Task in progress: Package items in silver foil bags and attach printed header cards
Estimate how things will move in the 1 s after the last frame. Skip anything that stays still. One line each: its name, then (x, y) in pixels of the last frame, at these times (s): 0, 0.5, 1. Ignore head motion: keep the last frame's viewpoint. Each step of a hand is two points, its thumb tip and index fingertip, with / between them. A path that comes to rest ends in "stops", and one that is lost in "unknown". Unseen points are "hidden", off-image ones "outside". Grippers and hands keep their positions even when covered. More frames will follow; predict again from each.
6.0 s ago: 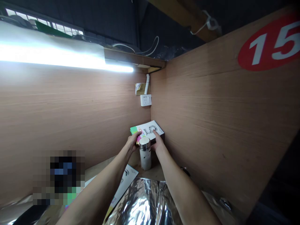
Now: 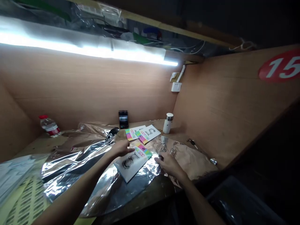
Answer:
number 5 balloon packet: (134, 162) (137, 151) (155, 152)
number 5 balloon packet: (135, 133) (135, 133) (140, 131)
left hand: (136, 151)/(131, 149) (134, 143)/(136, 148) (144, 133)/(137, 127)
right hand: (156, 158)/(158, 161) (150, 148)/(151, 147) (161, 149)/(160, 147)

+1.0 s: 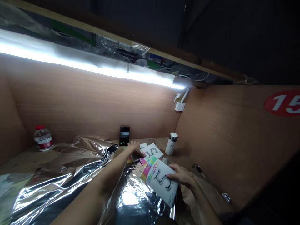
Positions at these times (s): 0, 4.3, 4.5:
number 5 balloon packet: (160, 179) (180, 145) (180, 145)
large silver foil balloon: (94, 191) (124, 190) (129, 194)
left hand: (146, 152)/(139, 144) outside outside
right hand: (167, 176)/(165, 172) outside outside

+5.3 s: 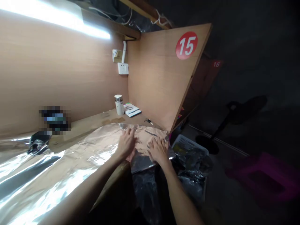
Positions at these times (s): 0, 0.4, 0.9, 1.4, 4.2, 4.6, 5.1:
large silver foil balloon: (80, 166) (76, 168) (44, 189) (57, 183) (45, 189) (47, 184) (62, 184)
left hand: (139, 141)/(138, 134) (155, 175)/(148, 151) unknown
right hand: (151, 144)/(154, 137) (171, 150)/(169, 151) (116, 129)/(117, 123) (127, 133)/(133, 132) outside/(52, 202) (116, 156)/(121, 142) (120, 156)/(127, 144)

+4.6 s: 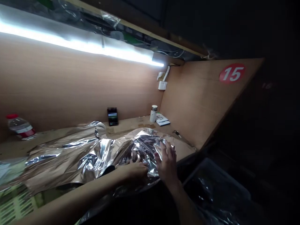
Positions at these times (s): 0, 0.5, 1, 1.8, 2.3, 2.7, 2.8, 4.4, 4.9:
large silver foil balloon: (115, 156) (116, 161) (121, 167) (121, 168) (118, 171) (114, 177) (117, 173) (122, 172) (123, 159)
left hand: (145, 182)/(146, 181) (102, 180)/(104, 174) (106, 204)/(115, 185) outside/(115, 194) (102, 215)/(115, 183) (99, 183)/(101, 175) (109, 167)/(109, 159) (100, 189)/(113, 182) (123, 155)/(122, 157)
right hand: (157, 153)/(160, 143) (154, 156)/(159, 148) (154, 196)/(144, 175) (151, 155)/(152, 146) (152, 160)/(154, 159) (145, 164)/(147, 158) (131, 207)/(127, 178) (146, 175)/(145, 163) (148, 174)/(149, 176)

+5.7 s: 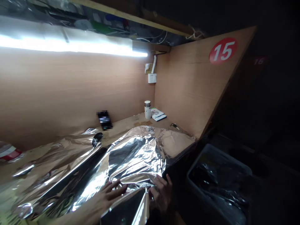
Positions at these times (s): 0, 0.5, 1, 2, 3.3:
large silver foil balloon: (124, 169) (123, 169) (123, 164) (117, 165) (115, 166)
left hand: (115, 214)/(130, 197) (124, 204)/(138, 192) (119, 194)/(125, 194) (115, 179)/(118, 176) (125, 194)/(127, 171)
right hand: (153, 194)/(150, 192) (165, 178)/(160, 179) (158, 168)/(160, 172) (150, 154)/(151, 158) (132, 171)/(130, 156)

